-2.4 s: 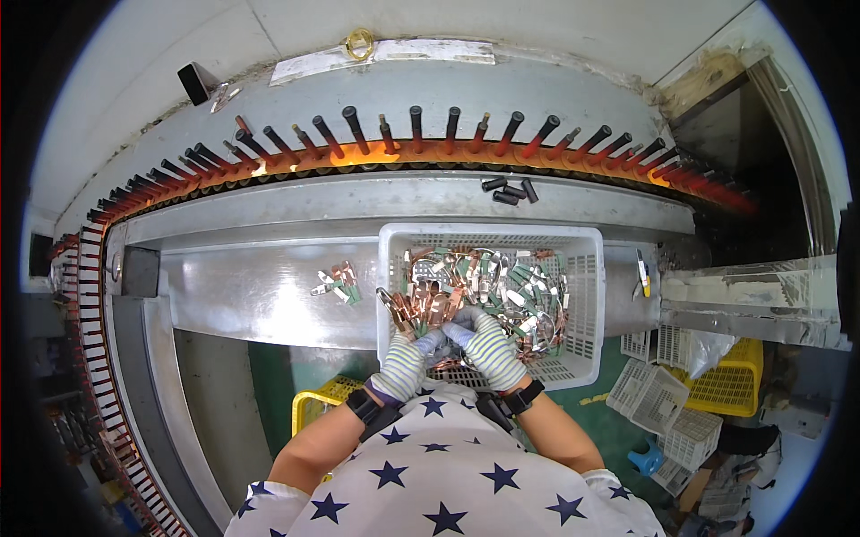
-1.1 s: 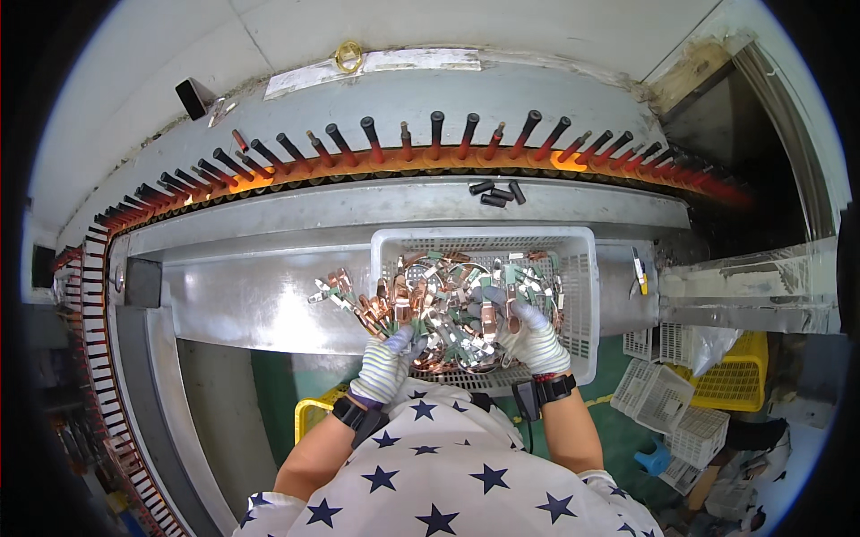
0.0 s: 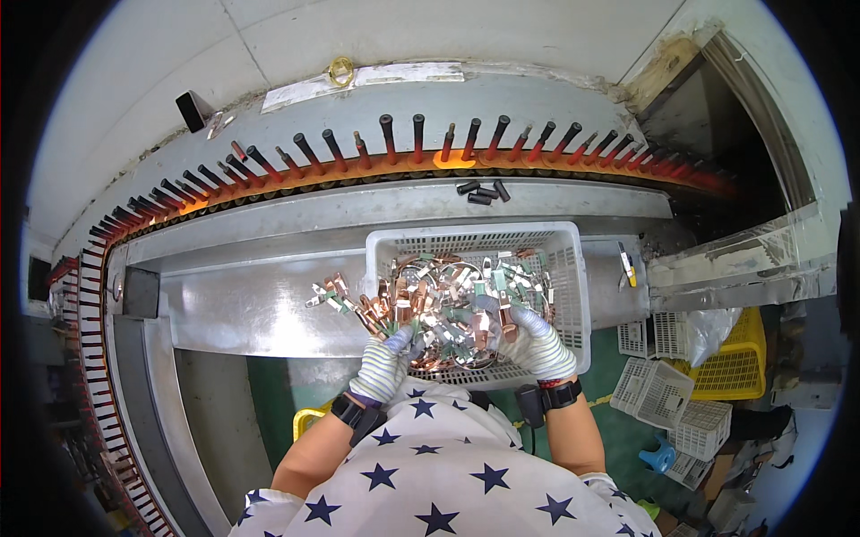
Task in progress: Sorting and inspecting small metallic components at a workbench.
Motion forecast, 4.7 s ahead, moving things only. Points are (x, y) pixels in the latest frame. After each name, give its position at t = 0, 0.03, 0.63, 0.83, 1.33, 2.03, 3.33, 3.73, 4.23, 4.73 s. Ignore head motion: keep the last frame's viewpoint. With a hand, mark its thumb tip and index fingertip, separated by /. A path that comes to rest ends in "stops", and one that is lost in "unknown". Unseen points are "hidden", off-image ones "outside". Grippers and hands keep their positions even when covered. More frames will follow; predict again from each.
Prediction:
large bunch of copper strips with green ends: (390, 307) (390, 307) (390, 306) (385, 306) (388, 294) (392, 294) (389, 313) (390, 314) (389, 313) (416, 317)
small bunch of copper strips with green ends: (493, 322) (493, 322) (465, 314) (475, 303) (497, 281) (522, 254) (509, 299) (513, 295) (491, 303) (498, 323)
left hand: (408, 329)/(410, 321) (408, 329)/(410, 320) (408, 326)/(410, 321) (400, 325)/(403, 323) (404, 313)/(401, 307) (408, 317)/(408, 314) (409, 333)/(410, 325) (412, 332)/(411, 323) (406, 332)/(408, 325) (438, 347)/(439, 324)
right hand: (521, 312)/(489, 301) (521, 311)/(490, 300) (475, 332)/(470, 315) (486, 320)/(484, 308) (505, 272)/(507, 257) (519, 259)/(523, 242) (520, 336)/(538, 319) (536, 322)/(552, 306) (510, 329)/(524, 311) (516, 348)/(525, 340)

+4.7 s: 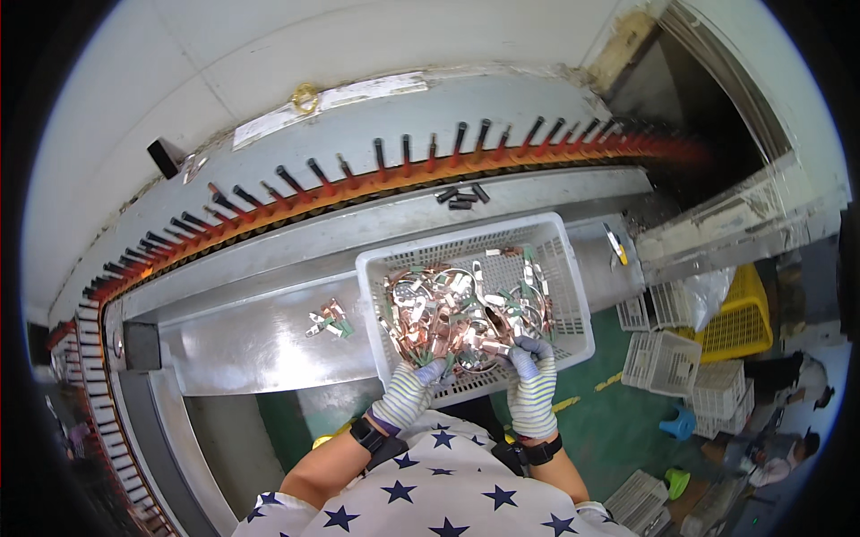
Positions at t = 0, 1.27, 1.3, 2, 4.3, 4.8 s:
large bunch of copper strips with green ends: (418, 340) (718, 453) (719, 455) (715, 518) hidden hidden
small bunch of copper strips with green ends: (499, 333) (698, 487) (699, 488) outside hidden hidden
left hand: (444, 366)/(441, 343) (710, 464)/(716, 453) (712, 465)/(717, 455) (715, 516)/(713, 515) (673, 527)/(673, 528) outside
right hand: (519, 354)/(527, 344) (690, 501)/(689, 501) (691, 503)/(689, 504) outside outside (673, 525)/(671, 521)

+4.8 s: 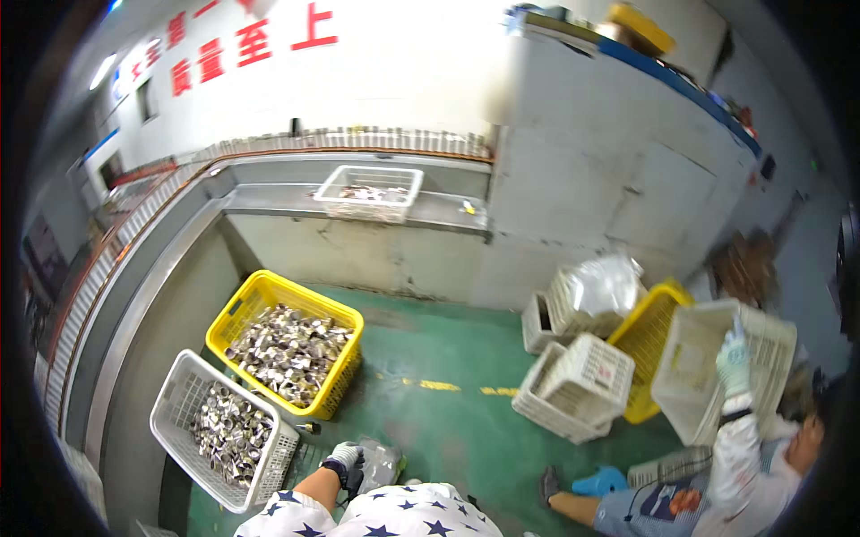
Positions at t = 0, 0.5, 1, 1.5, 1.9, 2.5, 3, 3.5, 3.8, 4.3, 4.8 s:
fanned bunch of copper strips: hidden hidden hidden hidden hidden (381, 156) (369, 142) (368, 144) (368, 147) (365, 151) (360, 148)
left hand: (362, 451)/(362, 453) (353, 426)/(353, 428) (364, 344)/(361, 346) (318, 245)/(317, 250) (325, 178)/(323, 183) (364, 145)/(364, 148) (368, 142)/(372, 146) (365, 144)/(370, 145) (367, 146)/(372, 149) (364, 150)/(367, 152) (362, 148)/(363, 151)
right hand: (518, 535)/(519, 534) (514, 372)/(513, 373) (448, 230)/(447, 231) (399, 177)/(400, 179) (392, 184)/(391, 183) (385, 152)/(384, 155) (374, 142)/(372, 146) (368, 144)/(369, 146) (371, 147)/(370, 150) (404, 171)/(408, 169) (381, 152)/(381, 156)

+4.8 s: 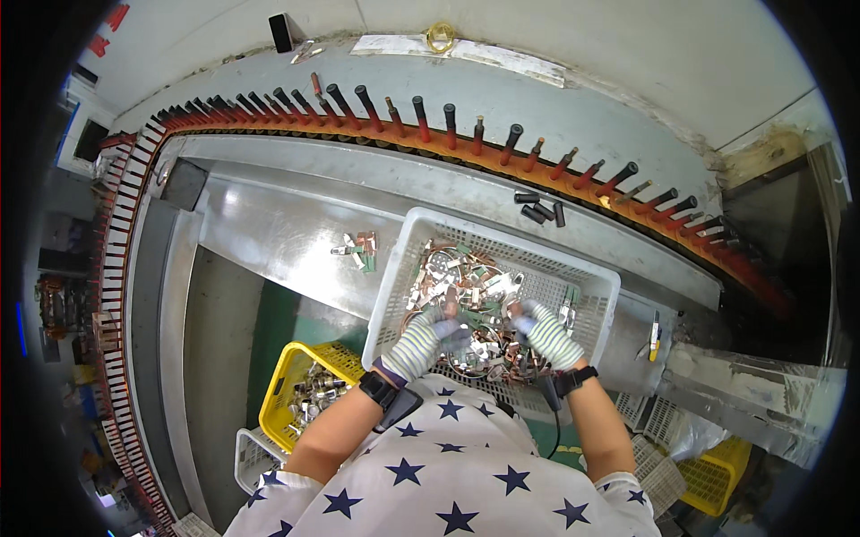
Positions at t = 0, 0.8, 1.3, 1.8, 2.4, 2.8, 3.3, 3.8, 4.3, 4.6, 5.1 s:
fanned bunch of copper strips: (450, 307) (446, 355) (457, 344) (455, 320) (460, 312) (457, 318) (454, 327) (458, 334) (457, 331) (449, 317) (448, 313)
left hand: (457, 324)/(461, 319) (449, 373)/(463, 355) (455, 368)/(467, 348) (457, 340)/(466, 326) (461, 333)/(470, 319) (459, 342)/(469, 327) (454, 352)/(463, 335) (454, 357)/(465, 343) (455, 353)/(465, 338) (450, 339)/(458, 322) (450, 334)/(456, 321)
right hand: (518, 319)/(514, 315) (483, 347)/(476, 350) (496, 324)/(481, 331) (517, 298)/(532, 285) (515, 285)/(529, 272) (530, 304)/(529, 293) (492, 339)/(494, 317) (484, 342)/(501, 309) (486, 344)/(491, 311) (496, 334)/(500, 326) (471, 347)/(469, 339)

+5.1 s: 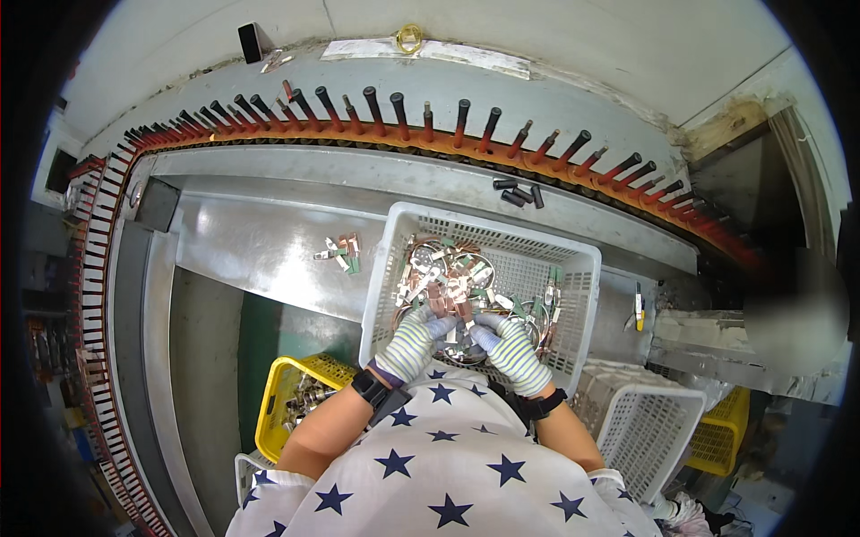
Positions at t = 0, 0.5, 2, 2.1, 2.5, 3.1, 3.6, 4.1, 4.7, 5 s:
fanned bunch of copper strips: (447, 301) (478, 292) (543, 309) (543, 310) (553, 316) (516, 327) (466, 309) (461, 307) (497, 321) (507, 324)
left hand: (452, 320)/(455, 308) (476, 313)/(479, 304) (546, 335)/(545, 324) (548, 336)/(548, 324) (559, 344)/(564, 330) (527, 352)/(530, 329) (479, 332)/(477, 314) (473, 329)/(470, 311) (503, 342)/(505, 325) (513, 353)/(515, 331)
right hand: (476, 331)/(471, 324) (486, 322)/(481, 322) (543, 343)/(533, 337) (544, 345)/(533, 339) (545, 354)/(534, 344) (515, 362)/(508, 357) (522, 320)/(521, 307) (519, 304)/(519, 299) (537, 321)/(529, 328) (542, 317)/(533, 327)

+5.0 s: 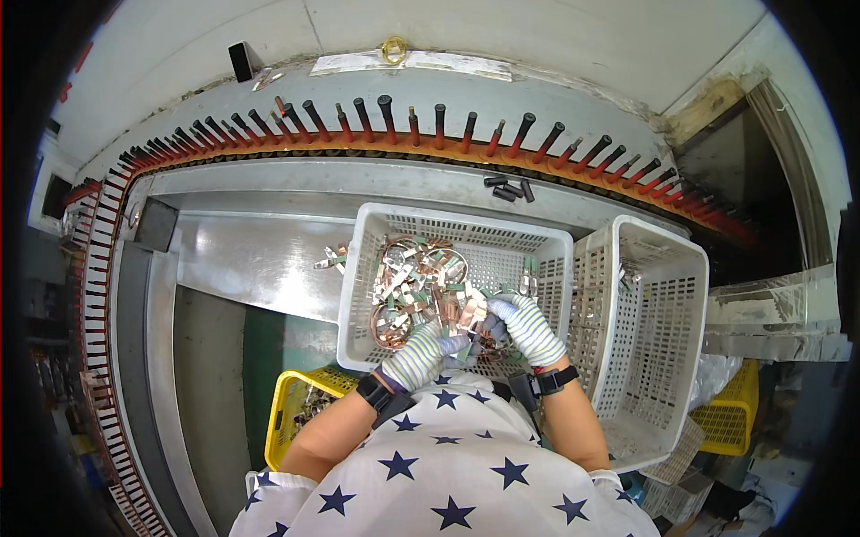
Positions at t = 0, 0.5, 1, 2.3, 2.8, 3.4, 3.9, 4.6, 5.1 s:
fanned bunch of copper strips: (460, 311) (456, 300) (432, 281) (442, 295) (435, 288) (422, 269) (427, 274) (416, 283) (406, 274)
left hand: (467, 340)/(471, 319) (462, 322)/(463, 303) (449, 305)/(449, 293) (451, 320)/(454, 301) (448, 311)/(443, 296) (439, 291)/(439, 284) (447, 292)/(453, 287) (439, 304)/(444, 293) (424, 295)/(422, 282)
right hand: (494, 302)/(488, 313) (502, 306)/(504, 297) (490, 314)/(490, 297) (468, 319)/(462, 317) (453, 329)/(449, 324) (496, 278)/(497, 273) (483, 287)/(483, 277) (459, 324)/(452, 314) (480, 279)/(492, 270)

